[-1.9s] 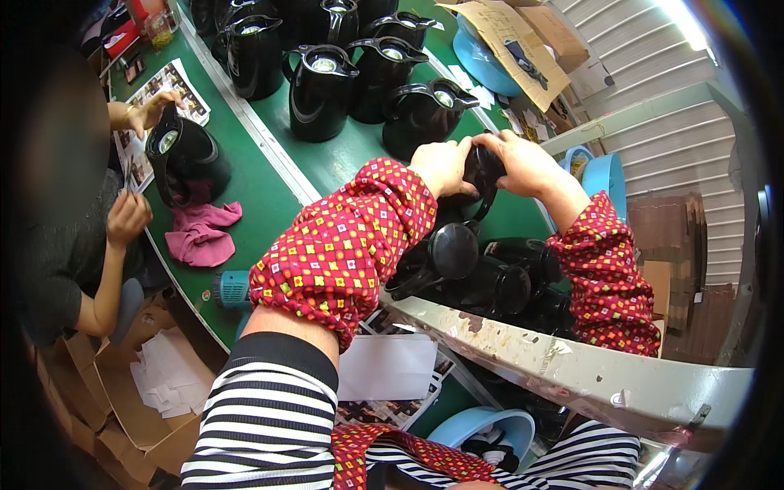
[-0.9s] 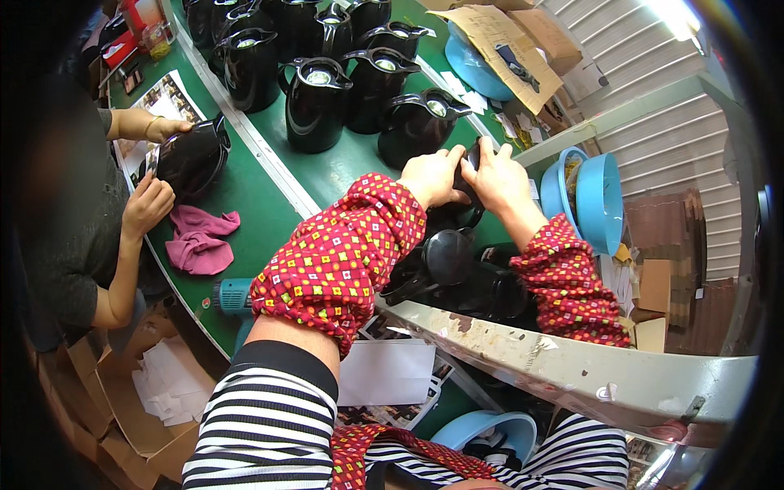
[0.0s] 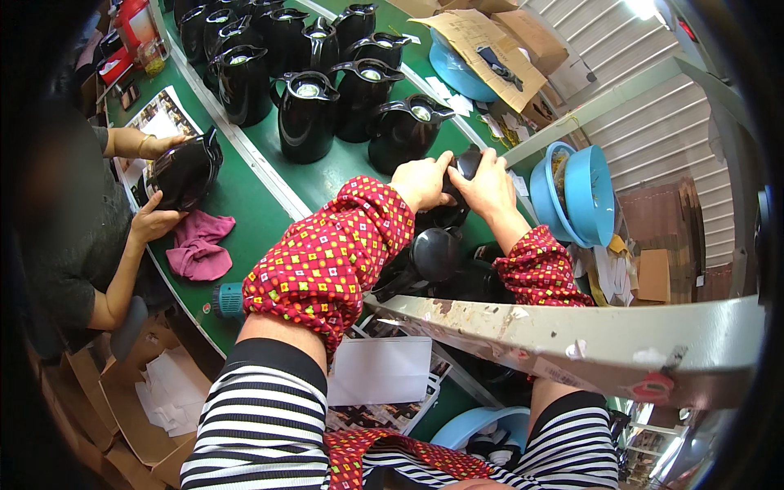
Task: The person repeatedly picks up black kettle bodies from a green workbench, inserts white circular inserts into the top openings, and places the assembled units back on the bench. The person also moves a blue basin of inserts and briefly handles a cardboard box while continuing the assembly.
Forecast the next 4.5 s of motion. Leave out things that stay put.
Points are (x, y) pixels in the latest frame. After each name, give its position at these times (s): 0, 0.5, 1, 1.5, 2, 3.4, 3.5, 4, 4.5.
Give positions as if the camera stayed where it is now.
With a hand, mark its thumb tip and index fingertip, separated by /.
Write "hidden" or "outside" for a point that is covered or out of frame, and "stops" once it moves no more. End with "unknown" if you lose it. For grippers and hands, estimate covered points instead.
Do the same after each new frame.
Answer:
black kettle body: (446, 211) (467, 216) (505, 239) (574, 287) (485, 441) (425, 466) (420, 468) (424, 456) (441, 470)
black kettle lid with white insert: (469, 164) (496, 196) (548, 205) (625, 224) (541, 389) (457, 422) (456, 426) (469, 425) (488, 443)
black kettle lid with white insert: hidden (371, 226) (447, 390) (523, 366) hidden (367, 454) (358, 453) (345, 458) (360, 474)
left hand: (449, 201)/(446, 159) (368, 175)/(376, 184) (463, 364)/(477, 344) (543, 350)/(556, 280) (478, 453)/(445, 428) (410, 460)/(415, 431) (396, 460)/(407, 438) (370, 446)/(406, 414) (393, 460)/(424, 420)
right hand: (449, 169)/(486, 155) (487, 175)/(513, 194) (485, 189)/(508, 177) (622, 209)/(620, 215) (521, 377)/(537, 392) (447, 416)/(452, 408) (443, 422)/(446, 412) (447, 450)/(466, 417) (486, 470)/(494, 421)

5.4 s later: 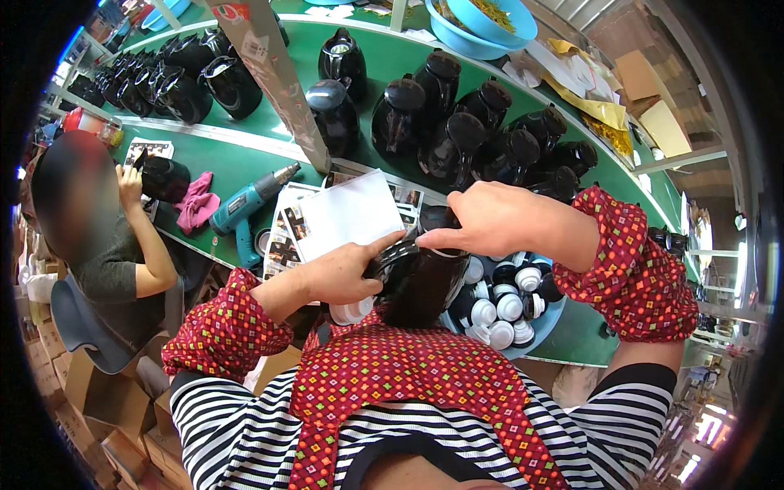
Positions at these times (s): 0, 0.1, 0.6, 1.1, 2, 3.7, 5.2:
black kettle body: (423, 279) (424, 280) (434, 282) (434, 287) (439, 291) (450, 286) (438, 265)
black kettle lid with white insert: (441, 225) (442, 226) (467, 244) (467, 252) (478, 258) (486, 256) (444, 206)
black kettle lid with white insert: (350, 309) (352, 308) (355, 302) (356, 302) (361, 301) (370, 317) (376, 315)
left hand: (374, 285)/(402, 228) (374, 285)/(404, 227) (380, 283)/(425, 230) (386, 284)/(430, 232) (392, 285)/(439, 237) (400, 293)/(433, 237) (411, 280)/(404, 216)
right hand: (425, 246)/(459, 207) (430, 251)/(455, 210) (480, 282)/(447, 212) (496, 272)/(441, 236) (509, 280)/(453, 247) (505, 259)/(489, 207) (427, 216)/(439, 182)

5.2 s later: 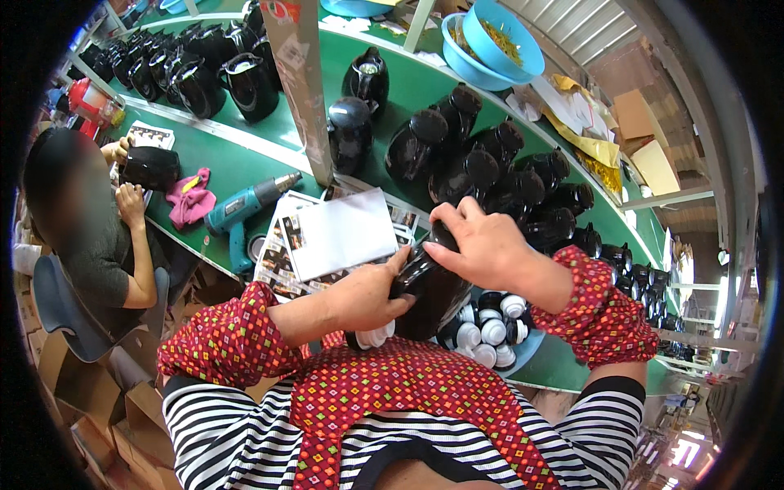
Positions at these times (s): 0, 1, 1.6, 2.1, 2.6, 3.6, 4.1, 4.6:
black kettle body: (431, 288) (418, 96) (413, 92) stops
black kettle lid with white insert: (448, 235) (433, 67) (443, 68) stops
black kettle lid with white insert: (371, 333) (373, 184) (400, 83) (376, 60) hidden hidden hidden hidden
black kettle body: (366, 82) (366, 82) (366, 82) (375, 82) (385, 83) hidden hidden hidden
left hand: (408, 302)/(404, 239) (363, 169)/(378, 169) (407, 100)/(381, 66) (399, 120)/(381, 96) (401, 122)/(381, 103) (402, 129)/(383, 110) (402, 130)/(384, 111) (399, 134)/(382, 115)
right hand: (430, 243)/(444, 211) (423, 70)/(419, 52) (399, 79)/(391, 69) (380, 77)/(367, 49) (362, 61)/(383, 51) (383, 82)/(368, 57) (394, 74)/(364, 69) (370, 71)/(381, 56)

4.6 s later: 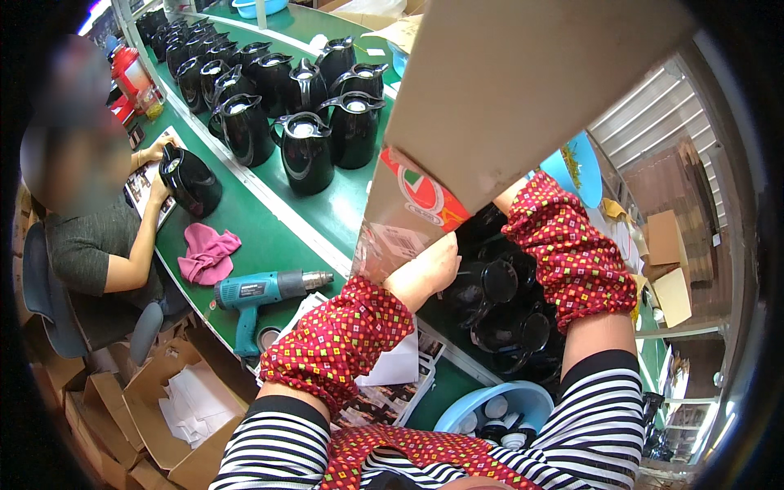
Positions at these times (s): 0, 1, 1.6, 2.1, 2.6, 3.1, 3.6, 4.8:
black kettle lid with white insert: hidden hidden (471, 186) (508, 226) hidden hidden hidden hidden
black kettle body: hidden (471, 225) (456, 208) (496, 258) hidden hidden hidden hidden
blue basin of inserts: (495, 420) (495, 420) (495, 420) (495, 420) (469, 404) (453, 380) (466, 408) hidden
left hand: (456, 263)/(444, 235) (463, 263)/(448, 243) (466, 255)/(451, 231) (464, 330)/(480, 313) (417, 388)/(430, 360) (406, 357)/(411, 328) (420, 379)/(411, 358) (557, 466)/(568, 457)
right hand: (444, 180)/(458, 162) (447, 194)/(462, 166) (470, 183)/(498, 189) (545, 485)/(548, 485) outside outside outside outside

